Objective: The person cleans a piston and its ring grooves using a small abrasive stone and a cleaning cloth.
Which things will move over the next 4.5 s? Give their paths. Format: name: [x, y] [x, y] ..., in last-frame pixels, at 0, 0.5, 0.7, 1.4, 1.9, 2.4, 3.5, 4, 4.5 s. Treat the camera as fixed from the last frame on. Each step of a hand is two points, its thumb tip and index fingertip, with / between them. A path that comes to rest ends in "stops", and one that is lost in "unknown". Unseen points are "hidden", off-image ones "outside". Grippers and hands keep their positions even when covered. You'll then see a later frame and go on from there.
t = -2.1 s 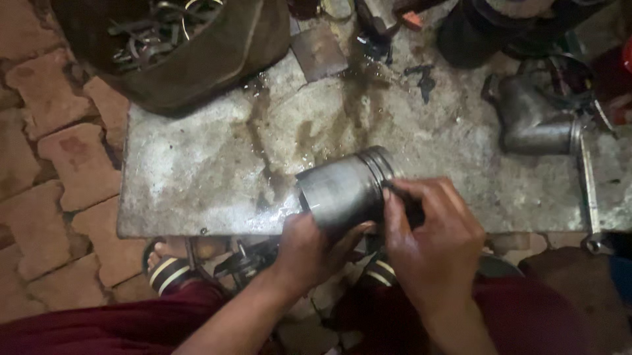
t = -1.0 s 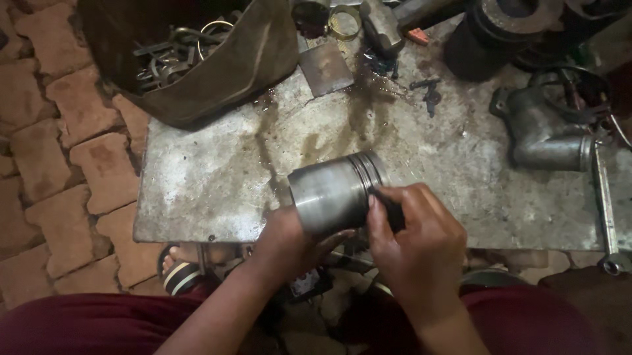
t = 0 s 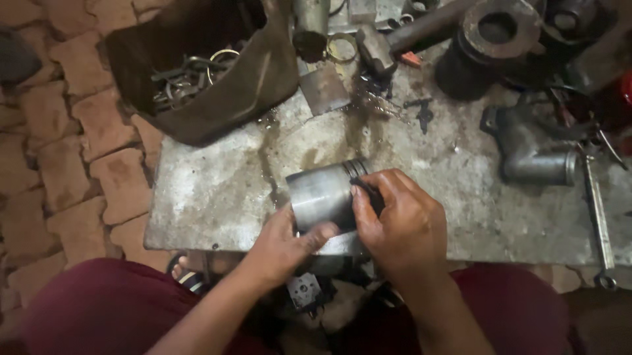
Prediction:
grooved metal piston: [329, 196] [325, 189] [326, 185] [335, 192] [333, 183] stops
small dark abrasive piece: [370, 195] [369, 191] [372, 186] [408, 177] [398, 175] [409, 173] [371, 182] [381, 177] [366, 189]
left hand: [332, 228]/[331, 202] [312, 186]/[316, 211] [318, 200]/[316, 185] [318, 199]/[312, 184] [320, 185]/[311, 196] [318, 169]/[312, 198] [318, 170]/[316, 200] [317, 176]/[320, 200] [315, 169]/[315, 200]
right hand: [357, 186]/[364, 182] [355, 185]/[363, 176] [358, 184]/[365, 178] [389, 168]/[396, 152] [407, 177]/[399, 158] [400, 177]/[397, 151] [360, 186]/[375, 179] [369, 183]/[387, 178] [359, 193]/[377, 208]

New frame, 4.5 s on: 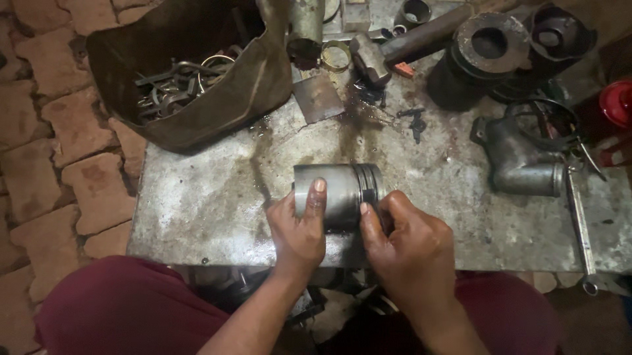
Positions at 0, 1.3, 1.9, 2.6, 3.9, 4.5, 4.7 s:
grooved metal piston: [337, 196] [338, 199] [353, 198] [324, 177] [300, 153] stops
small dark abrasive piece: [373, 204] [410, 195] [406, 206] [386, 169] [345, 144] [360, 184] [356, 163]
left hand: [319, 182]/[318, 213] [320, 189]/[321, 199] [337, 177]/[337, 186] [308, 153]/[308, 174] [287, 133]/[288, 161] [286, 131]/[287, 142] [290, 134]/[292, 163]
right hand: [366, 208]/[385, 223] [401, 200]/[403, 198] [393, 207]/[404, 202] [377, 170]/[376, 178] [339, 151]/[356, 156] [339, 176]/[351, 184] [346, 166]/[358, 172]

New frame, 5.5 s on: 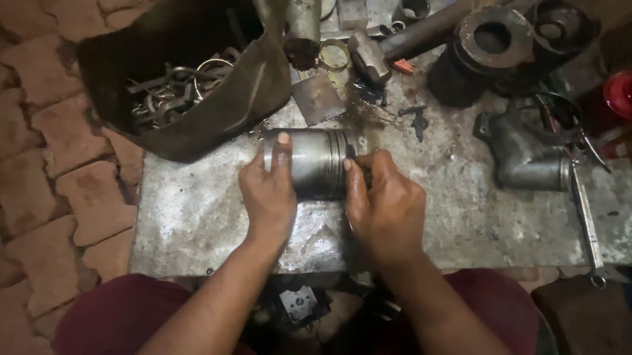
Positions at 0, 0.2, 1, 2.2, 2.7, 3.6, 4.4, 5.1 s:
grooved metal piston: [310, 164] [309, 163] [304, 161] [301, 160] [302, 161] [305, 165] [324, 179] [307, 191]
small dark abrasive piece: [354, 161] [358, 192] [352, 151] [348, 138] [352, 140] [351, 125] [416, 162] [350, 201]
left hand: [285, 140]/[293, 158] [286, 134]/[272, 143] [284, 136]/[281, 154] [280, 137]/[287, 155] [280, 138]/[287, 152] [281, 143]/[287, 157] [299, 154]/[307, 174] [313, 147]/[312, 160]
right hand: [351, 160]/[360, 168] [348, 182]/[358, 189] [347, 150]/[357, 152] [348, 144]/[362, 148] [346, 151]/[358, 153] [345, 129]/[364, 130] [425, 150]/[427, 155] [367, 212]/[353, 196]

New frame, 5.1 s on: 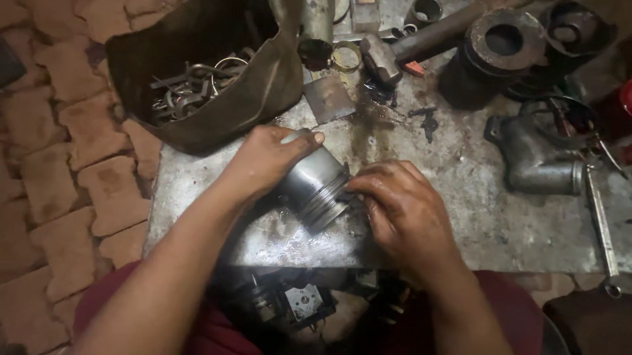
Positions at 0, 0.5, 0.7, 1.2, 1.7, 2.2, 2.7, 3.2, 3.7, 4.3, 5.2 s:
small dark abrasive piece: [354, 193] [337, 199] [358, 183] [317, 202] [337, 184] [325, 197] [341, 187] [339, 198] [343, 194] [342, 195] [345, 200]
left hand: [320, 140]/[318, 153] [323, 136]/[310, 151] [322, 136]/[310, 151] [324, 134]/[306, 148] [320, 134]/[311, 142] [320, 131]/[313, 136] [322, 131]/[309, 141] [319, 132]/[311, 133] [322, 133]/[308, 145] [323, 134]/[310, 149] [320, 136]/[306, 154]
right hand: [369, 205]/[357, 188] [350, 211]/[337, 194] [368, 197]/[347, 174] [337, 206]/[318, 189] [352, 190]/[335, 176] [353, 203]/[325, 186] [351, 197]/[335, 180] [362, 214]/[334, 196] [368, 208]/[347, 191] [366, 211]/[347, 192] [373, 207]/[348, 189]

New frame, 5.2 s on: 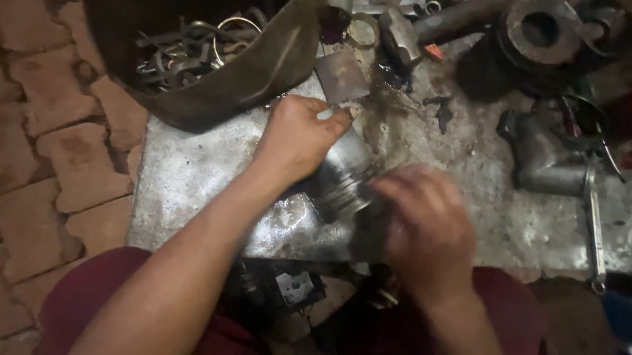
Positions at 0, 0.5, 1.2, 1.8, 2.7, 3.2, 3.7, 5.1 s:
small dark abrasive piece: [373, 191] [368, 182] [349, 196] [392, 179] [362, 203] [377, 175] [388, 174] [359, 207]
left hand: [344, 117]/[324, 136] [347, 113]/[335, 124] [345, 113]/[330, 129] [350, 111]/[328, 132] [349, 110]/[331, 123] [349, 112]/[332, 129] [351, 116]/[331, 137] [340, 88]/[314, 123]
right hand: [402, 201]/[379, 181] [386, 195]/[366, 173] [386, 207]/[361, 187] [394, 184]/[379, 163] [383, 205]/[371, 194] [379, 188]/[377, 170] [399, 172]/[394, 169] [347, 200]/[359, 191]

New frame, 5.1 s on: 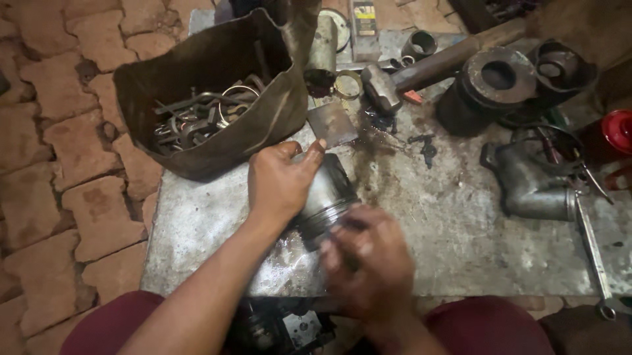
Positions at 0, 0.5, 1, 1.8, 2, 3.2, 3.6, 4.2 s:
small dark abrasive piece: [346, 240] [338, 239] [376, 204] [376, 210] [314, 228] [382, 194] [377, 198] [376, 210]
left hand: [324, 140]/[306, 169] [324, 144]/[300, 177] [322, 146]/[291, 179] [320, 144]/[301, 175] [323, 143]/[301, 175] [335, 157]/[315, 171] [332, 148]/[313, 167] [340, 160]/[325, 170]
right hand: [336, 234]/[345, 225] [328, 238]/[339, 230] [354, 204]/[357, 205] [355, 206]/[357, 208] [320, 232]/[328, 228] [371, 196]/[371, 198] [349, 201]/[356, 202] [361, 206]/[366, 205]

